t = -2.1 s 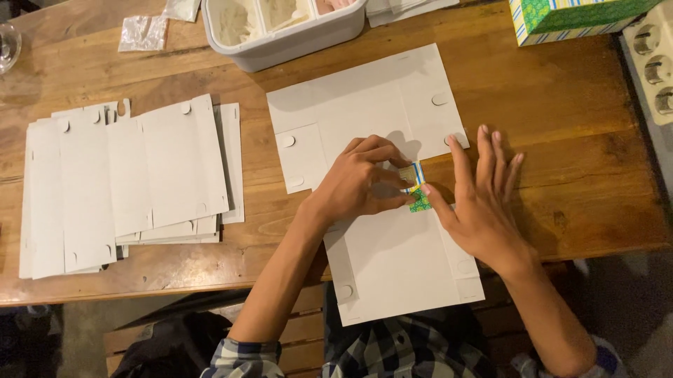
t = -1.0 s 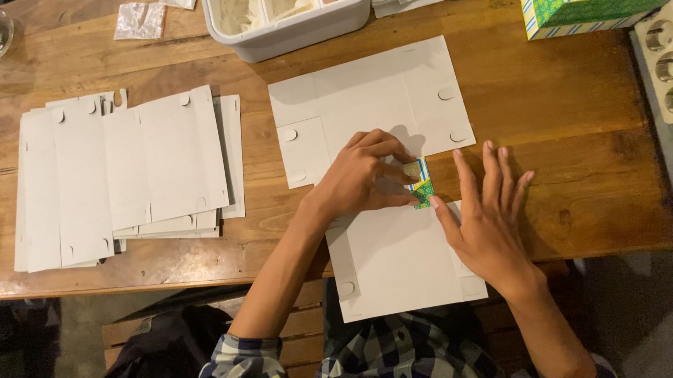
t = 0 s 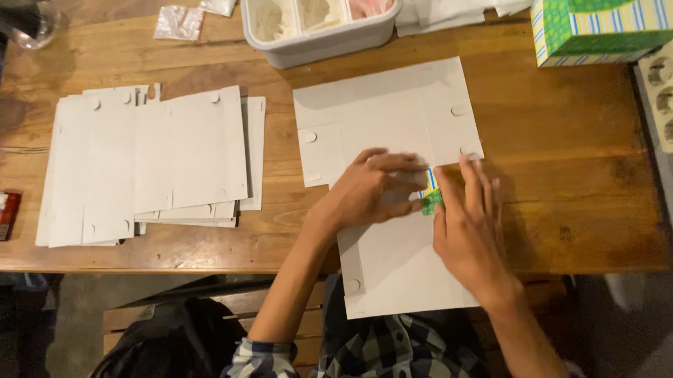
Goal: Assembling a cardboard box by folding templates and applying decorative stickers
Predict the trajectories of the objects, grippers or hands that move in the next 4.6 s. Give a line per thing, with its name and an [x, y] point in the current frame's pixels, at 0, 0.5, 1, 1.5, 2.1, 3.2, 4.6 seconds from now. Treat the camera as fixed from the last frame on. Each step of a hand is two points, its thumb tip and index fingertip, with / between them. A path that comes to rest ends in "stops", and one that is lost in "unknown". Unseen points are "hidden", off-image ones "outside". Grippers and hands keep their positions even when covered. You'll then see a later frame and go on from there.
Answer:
left hand: [417, 207]/[420, 190] [353, 236]/[317, 202] [367, 253]/[351, 211] [374, 253]/[362, 208] [386, 233]/[350, 178] [375, 239]/[358, 200] [380, 262]/[358, 216]
right hand: [440, 209]/[436, 169] [407, 232]/[406, 197] [386, 236]/[395, 192] [387, 237]/[369, 204] [378, 242]/[362, 208] stops

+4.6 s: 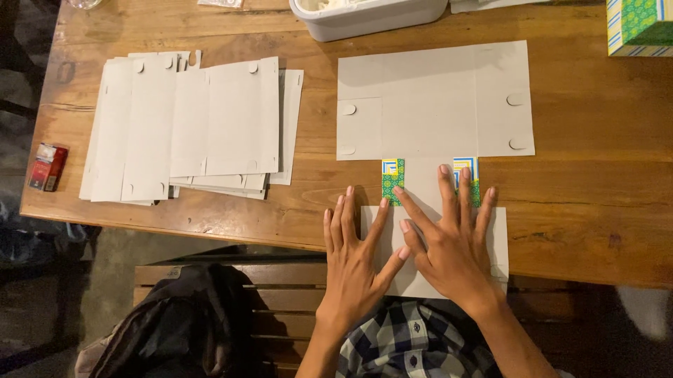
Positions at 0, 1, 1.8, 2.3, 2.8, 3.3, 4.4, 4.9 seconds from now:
green and white cardboard box template: [430, 174] [431, 173] [427, 177] [427, 176] [427, 174] [432, 178] [485, 257] [432, 196]
left hand: [406, 248]/[388, 200] [401, 200]/[390, 160] [396, 242]/[386, 199] [396, 202]/[385, 163] [390, 230]/[390, 198] [368, 206]/[400, 157] [349, 244]/[336, 215] [369, 196]/[343, 166]
right hand: [405, 227]/[397, 189] [403, 224]/[395, 190] [403, 229]/[393, 194] [402, 228]/[391, 197] [402, 227]/[393, 193] [491, 214]/[459, 179] [564, 210]/[565, 191] [489, 174]/[498, 167]

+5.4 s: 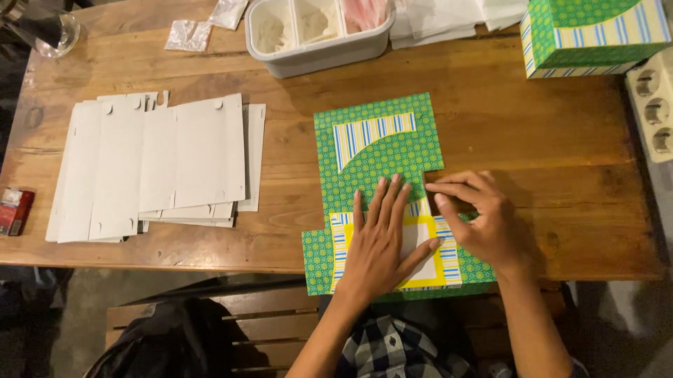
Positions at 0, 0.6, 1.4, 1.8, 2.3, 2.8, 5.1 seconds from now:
left hand: [441, 243]/[409, 186] [439, 243]/[414, 188] [438, 240]/[413, 187] [438, 241]/[414, 186] [437, 241]/[414, 186] [438, 240]/[413, 187] outside
right hand: [434, 195]/[426, 189] [424, 202]/[428, 159] [422, 176]/[429, 145] [423, 198]/[436, 163] [424, 201]/[442, 166] [420, 171]/[442, 135] [430, 207]/[446, 162]

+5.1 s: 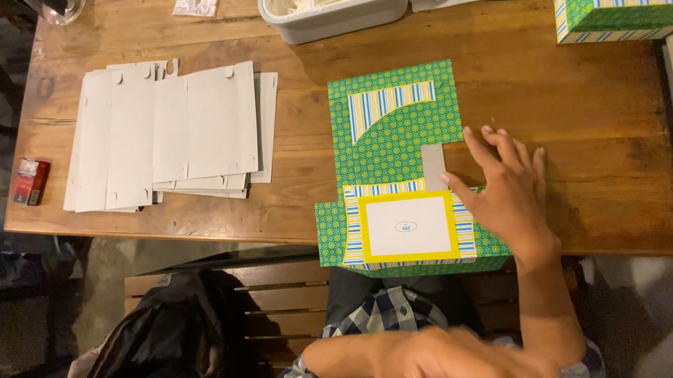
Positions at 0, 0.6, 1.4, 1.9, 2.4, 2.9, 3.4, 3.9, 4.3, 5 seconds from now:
left hand: outside [374, 226]/[332, 180] [377, 200]/[340, 161] [380, 198]/[337, 165] [360, 160]/[334, 141] [359, 117]/[330, 80] [384, 108]/[349, 73] [345, 100]/[326, 70] [343, 178]/[344, 150] [335, 206]/[324, 173]
right hand: [446, 179]/[465, 132] [442, 147]/[480, 112] [437, 186]/[459, 147] [437, 186]/[459, 147] [438, 185]/[461, 146] [438, 184]/[459, 145] [440, 184]/[458, 145] [440, 183]/[458, 145] [440, 184]/[458, 143] [442, 186]/[449, 148]

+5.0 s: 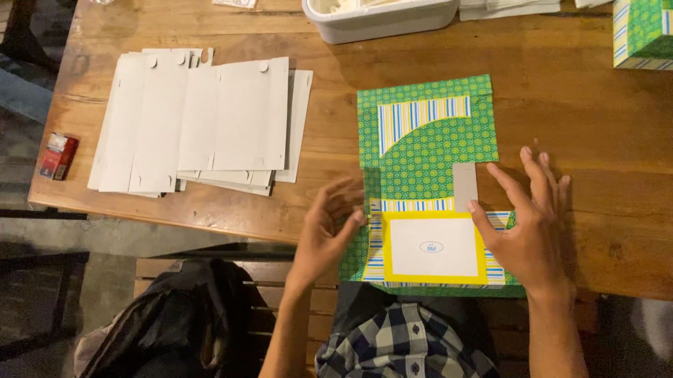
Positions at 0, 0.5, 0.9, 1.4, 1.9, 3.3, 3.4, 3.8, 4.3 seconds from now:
left hand: [362, 213]/[354, 177] [392, 224]/[393, 204] [395, 232]/[386, 203] [394, 226]/[384, 184] [400, 205]/[382, 162] [404, 207]/[387, 165] [404, 207]/[387, 164] [403, 219]/[386, 175] [400, 239]/[390, 199]
right hand: [475, 203]/[488, 165] [424, 203]/[441, 181] [404, 201]/[445, 173] [403, 199]/[429, 164] [403, 198]/[429, 163] [408, 201]/[433, 166] [408, 201]/[433, 165] [407, 201]/[434, 164] [408, 199]/[439, 163]

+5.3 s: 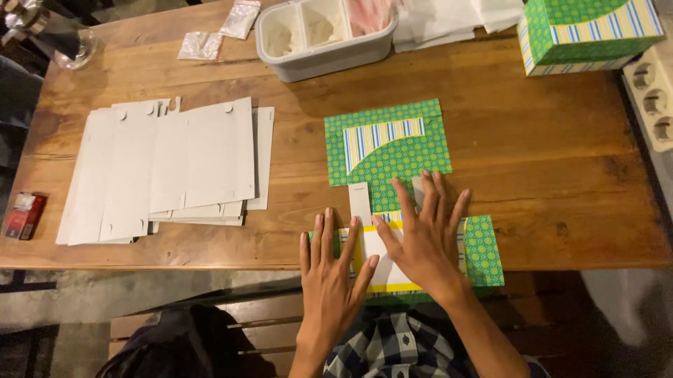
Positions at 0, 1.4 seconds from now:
left hand: [375, 260]/[357, 219] [376, 234]/[359, 206]
right hand: [376, 220]/[396, 182] [429, 220]/[434, 175]

